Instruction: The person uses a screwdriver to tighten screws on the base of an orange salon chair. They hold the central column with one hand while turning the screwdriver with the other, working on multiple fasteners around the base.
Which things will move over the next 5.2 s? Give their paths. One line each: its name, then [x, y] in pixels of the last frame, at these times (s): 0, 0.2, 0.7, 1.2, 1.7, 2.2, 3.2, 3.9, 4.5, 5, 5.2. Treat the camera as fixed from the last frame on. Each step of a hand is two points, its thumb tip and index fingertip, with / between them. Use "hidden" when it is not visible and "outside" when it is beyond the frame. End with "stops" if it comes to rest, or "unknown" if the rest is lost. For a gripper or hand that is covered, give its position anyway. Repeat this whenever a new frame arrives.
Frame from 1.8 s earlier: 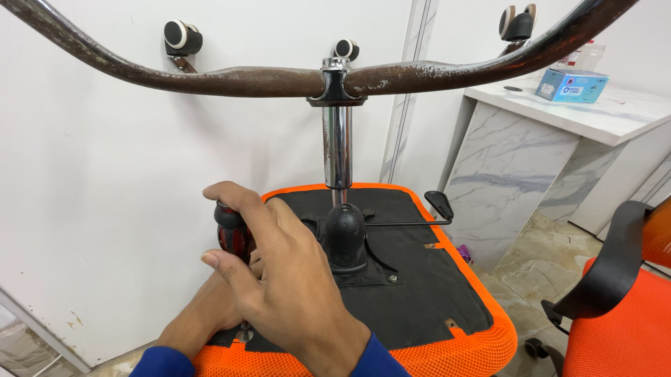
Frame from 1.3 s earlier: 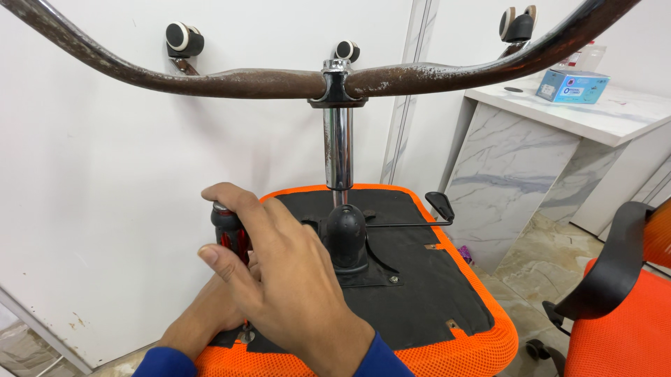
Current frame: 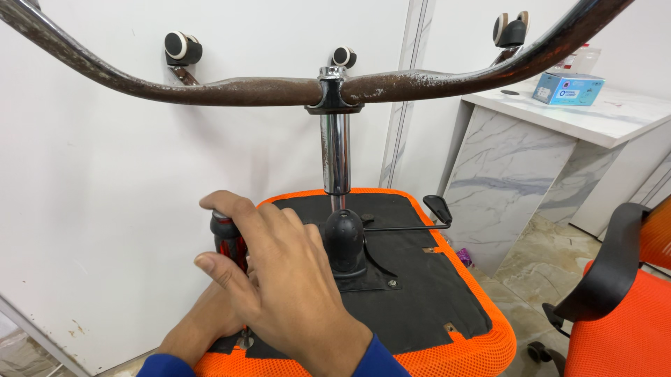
red and black screwdriver: [232, 248] [225, 245] [245, 243] [237, 243] [234, 240] [234, 243] [239, 251] [249, 243] [249, 245] [251, 231] [250, 243]
left hand: [284, 284]/[290, 274] [285, 283]/[291, 272] [276, 288]/[290, 272] [276, 285]/[280, 278] [279, 283]/[286, 273] [278, 285]/[287, 274] [277, 287]/[287, 272] [274, 286]/[278, 282] stops
right hand: [204, 262]/[211, 203] [210, 263]/[200, 193] [228, 256]/[229, 200] [219, 256]/[219, 201] [212, 254]/[213, 193] [218, 253]/[209, 196] [215, 257]/[221, 204] [224, 249]/[224, 189] [223, 249]/[233, 194] [238, 243]/[233, 190] [226, 250]/[233, 193]

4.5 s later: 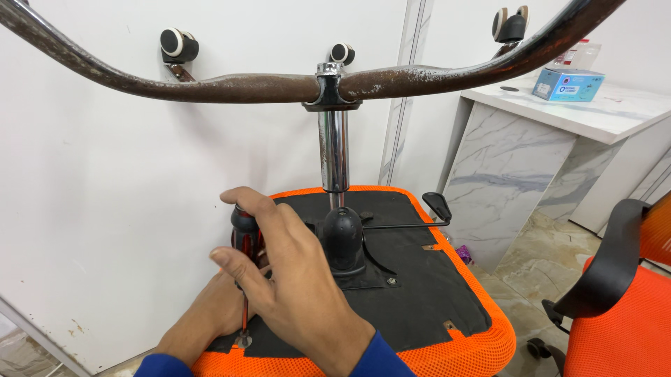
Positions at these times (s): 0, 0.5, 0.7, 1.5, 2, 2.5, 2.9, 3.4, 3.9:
red and black screwdriver: [246, 245] [248, 231] [247, 243] [243, 247] [249, 246] [247, 247] [233, 257] [241, 249] [241, 241]
right hand: [220, 249]/[230, 193] [236, 243]/[230, 189] [223, 250]/[230, 193] [219, 257]/[225, 195] [225, 251]/[231, 199] [221, 255]/[238, 202] [211, 275]/[220, 216] [216, 259]/[226, 197] [220, 253]/[222, 196]

